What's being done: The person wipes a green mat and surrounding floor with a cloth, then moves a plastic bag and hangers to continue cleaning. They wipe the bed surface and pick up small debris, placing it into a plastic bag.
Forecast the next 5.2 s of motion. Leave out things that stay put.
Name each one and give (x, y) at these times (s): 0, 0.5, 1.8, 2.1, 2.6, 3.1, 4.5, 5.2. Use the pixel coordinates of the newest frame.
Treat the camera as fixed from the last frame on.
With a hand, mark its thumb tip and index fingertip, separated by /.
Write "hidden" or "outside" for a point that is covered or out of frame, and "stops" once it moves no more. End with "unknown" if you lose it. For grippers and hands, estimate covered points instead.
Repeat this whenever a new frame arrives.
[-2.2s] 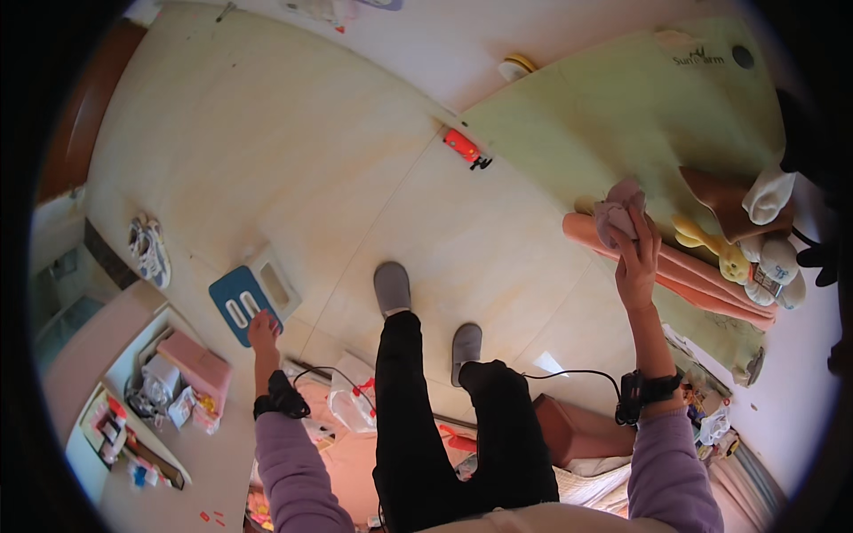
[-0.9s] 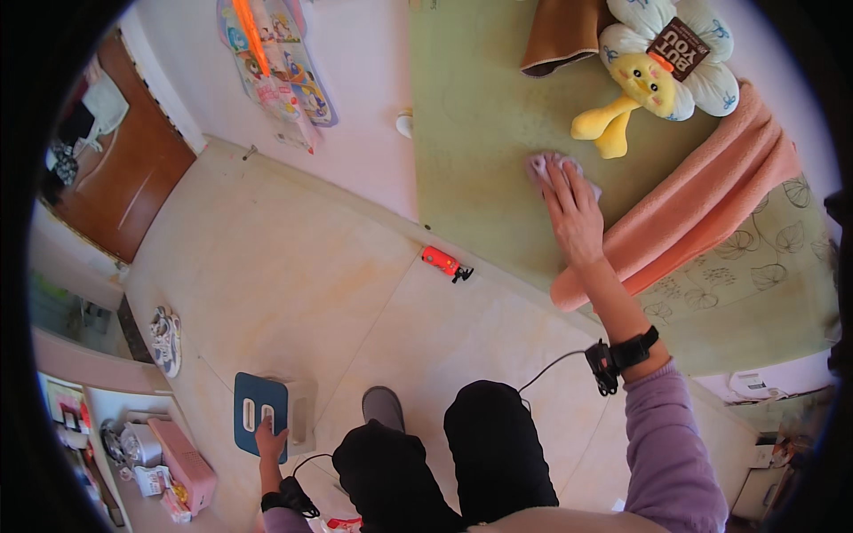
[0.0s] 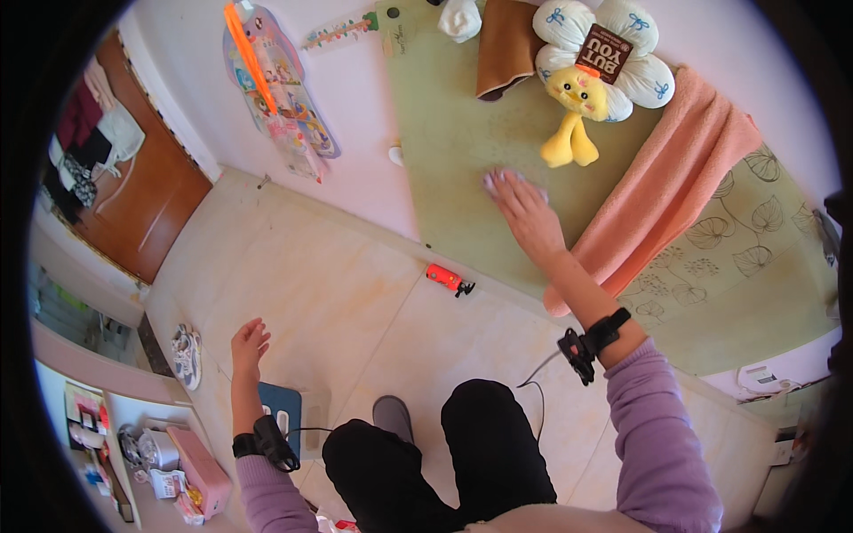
mauve cleaning cloth: (507, 185) (528, 197) (731, 187) (631, 277) (745, 232) (653, 327) (569, 309) (556, 312)
left hand: (259, 326)/(260, 319) (293, 203)/(297, 197) (381, 288)/(384, 283) (383, 290)/(386, 286) (389, 287)/(391, 283) (383, 295)/(385, 291) (352, 311)/(355, 306) (354, 303)/(358, 297)
right hand: (515, 212)/(496, 184) (533, 224)/(515, 197) (732, 212)/(734, 182) (616, 300)/(610, 285) (747, 260)/(742, 236) (646, 343)/(643, 328) (547, 308)/(556, 305) (566, 299)/(569, 298)

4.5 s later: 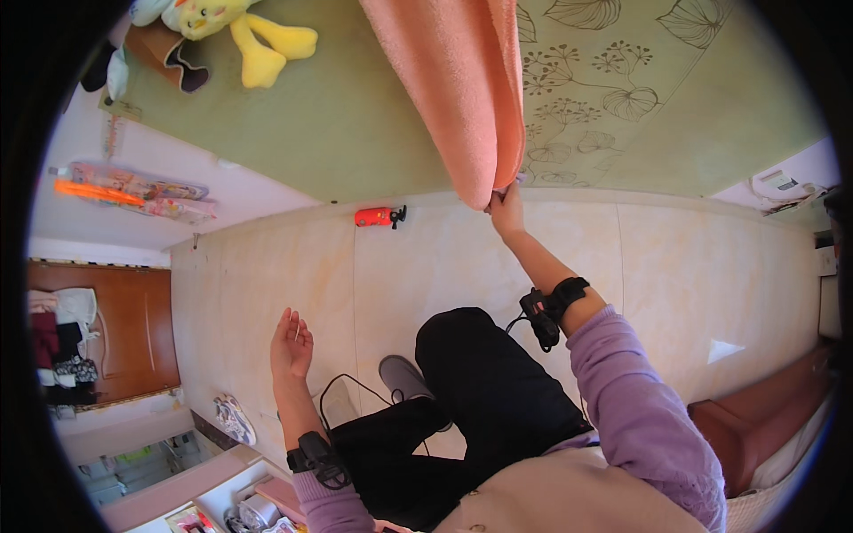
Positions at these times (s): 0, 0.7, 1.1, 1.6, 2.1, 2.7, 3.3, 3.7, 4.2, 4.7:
mauve cleaning cloth: (513, 181) (501, 191) (504, 203) (589, 193) (532, 194) (351, 161) (448, 176) (396, 145) (376, 135) (369, 62)
left hand: (285, 316)/(289, 308) (280, 310)/(284, 300) (283, 302)/(287, 293) (279, 311)/(284, 302) (275, 308)/(279, 298) (301, 292)/(306, 284) (359, 305)/(362, 299) (373, 294)/(375, 287) stops
right hand: (486, 193)/(497, 183) (504, 172)/(509, 168) (501, 174)/(512, 169) (585, 179)/(591, 180) (528, 176)/(525, 181) (392, 177)/(352, 174) (469, 188)/(454, 180) (433, 156)/(417, 154) (410, 148)/(396, 148) (411, 89)/(379, 85)

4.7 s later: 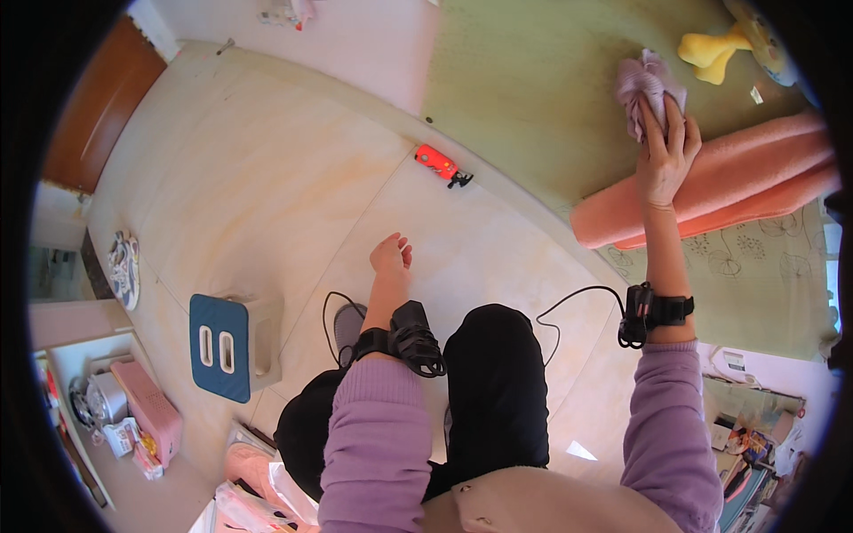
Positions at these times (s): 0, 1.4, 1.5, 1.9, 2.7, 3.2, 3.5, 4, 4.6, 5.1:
mauve cleaning cloth: (648, 88) (616, 77) (625, 30) (556, 98) (624, 47) (624, 10) (565, 96) outside outside outside
left hand: (393, 240)/(397, 234) (411, 241)/(414, 235) (415, 239)/(419, 234) (413, 238)/(416, 231) (412, 237)/(415, 230) (409, 239)/(412, 233) (413, 238)/(416, 231) (427, 238)/(430, 231) (426, 236)/(430, 230) (422, 242)/(425, 236)
right hand: (645, 132)/(638, 108) (639, 127)/(634, 109) (628, 84)/(624, 60) (587, 134)/(574, 111) (638, 90)/(634, 52) (637, 61)/(637, 27) (578, 122)/(572, 98) outside outside outside

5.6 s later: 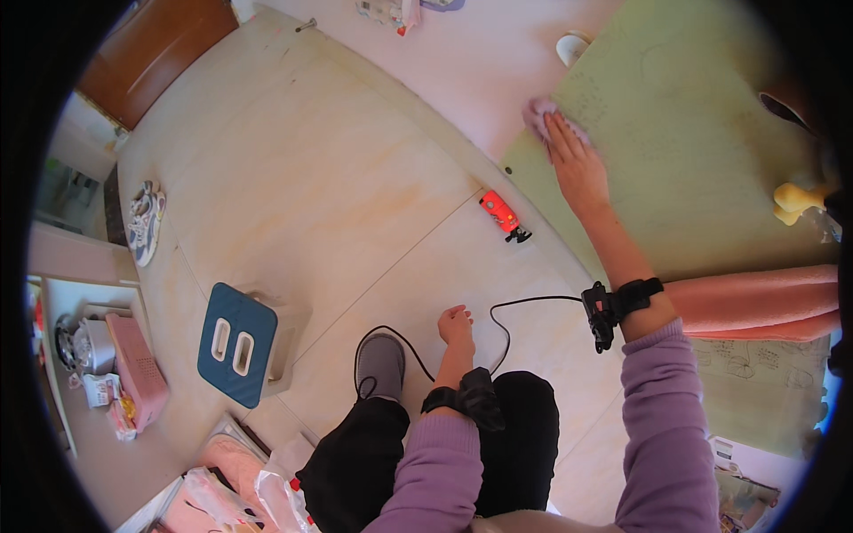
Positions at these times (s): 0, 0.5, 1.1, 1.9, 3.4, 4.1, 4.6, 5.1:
mauve cleaning cloth: (545, 120) (553, 228) (569, 249) (604, 270) (425, 290) (344, 263) (358, 373) (359, 405)
red toy fire extinguisher: (503, 215) (503, 215) (503, 215) (503, 215) (508, 237) (502, 261) (378, 277) (276, 311)
left hand: (461, 313)/(464, 308) (458, 314)/(462, 308) (458, 315)/(460, 308) (451, 271)/(456, 264) (412, 296)/(411, 285) (347, 230)/(343, 249) (383, 331)/(356, 257) (332, 359)/(300, 299)
right hand: (561, 157)/(552, 130) (561, 246)/(554, 225) (580, 270)/(572, 250) (611, 299)/(611, 285) (521, 282)/(517, 274) (543, 247)/(534, 238) (444, 247)/(416, 225) (380, 397)/(341, 303)

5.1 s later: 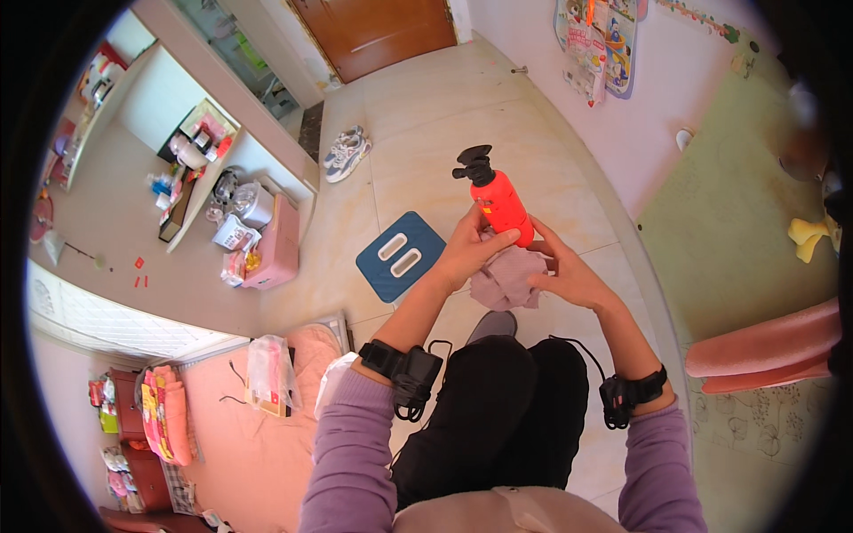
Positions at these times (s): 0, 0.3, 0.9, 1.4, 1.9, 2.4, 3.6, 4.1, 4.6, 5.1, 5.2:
mauve cleaning cloth: (509, 278) (552, 276) (593, 239) (625, 261) (641, 206) (652, 258) (476, 150) (462, 142) (457, 148) (504, 170) (521, 170)
red toy fire extinguisher: (498, 203) (502, 206) (558, 239) (576, 218) (611, 169) (587, 202) (178, 148) (191, 156) stops
left hand: (518, 233)/(509, 208) (528, 227)/(507, 202) (559, 270)/(552, 229) (568, 244)/(570, 211) (589, 203)/(597, 165) (592, 277)/(595, 248) (182, 174)/(184, 177) (190, 180)/(192, 181) (193, 185)/(195, 186) (222, 218)/(223, 220) (244, 239)/(248, 239)
right hand: (527, 272)/(530, 218) (562, 261)/(561, 233) (591, 244)/(612, 239) (635, 266)/(637, 242) (640, 234)/(643, 207) (653, 286)/(649, 241) (479, 149)/(474, 138) (471, 144)/(459, 132) (471, 145)/(456, 136) (519, 174)/(503, 154) (539, 171)/(524, 149)

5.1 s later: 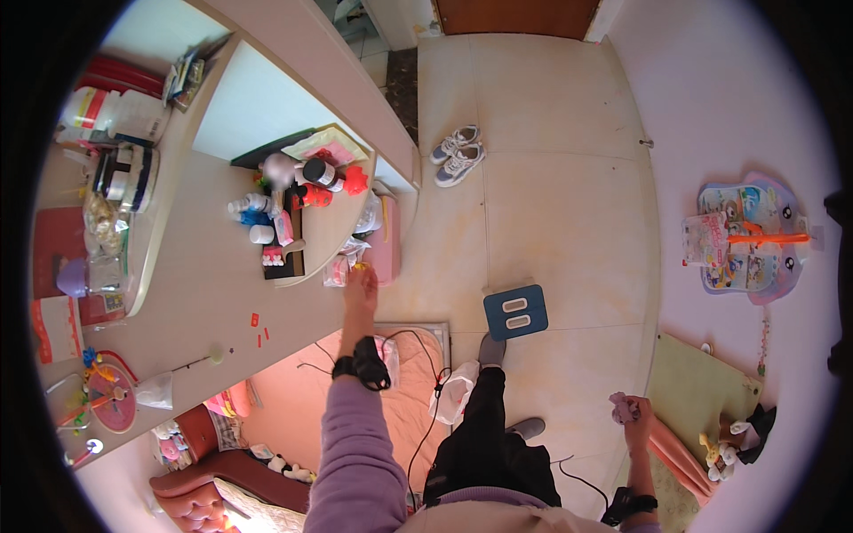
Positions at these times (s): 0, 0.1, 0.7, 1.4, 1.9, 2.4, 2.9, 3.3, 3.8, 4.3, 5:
mauve cleaning cloth: (624, 408) (628, 418) outside (632, 526) (679, 484) (661, 514) outside outside outside outside outside
left hand: (360, 271)/(357, 268) (403, 310)/(405, 308) (577, 395)/(577, 390) (636, 521)/(632, 517) (689, 479)/(689, 483) (670, 513)/(671, 514) outside/(645, 531) outside outside outside outside
right hand: (627, 412)/(627, 401) (632, 421)/(634, 412) outside (630, 528)/(644, 527) outside outside outside outside outside outside outside

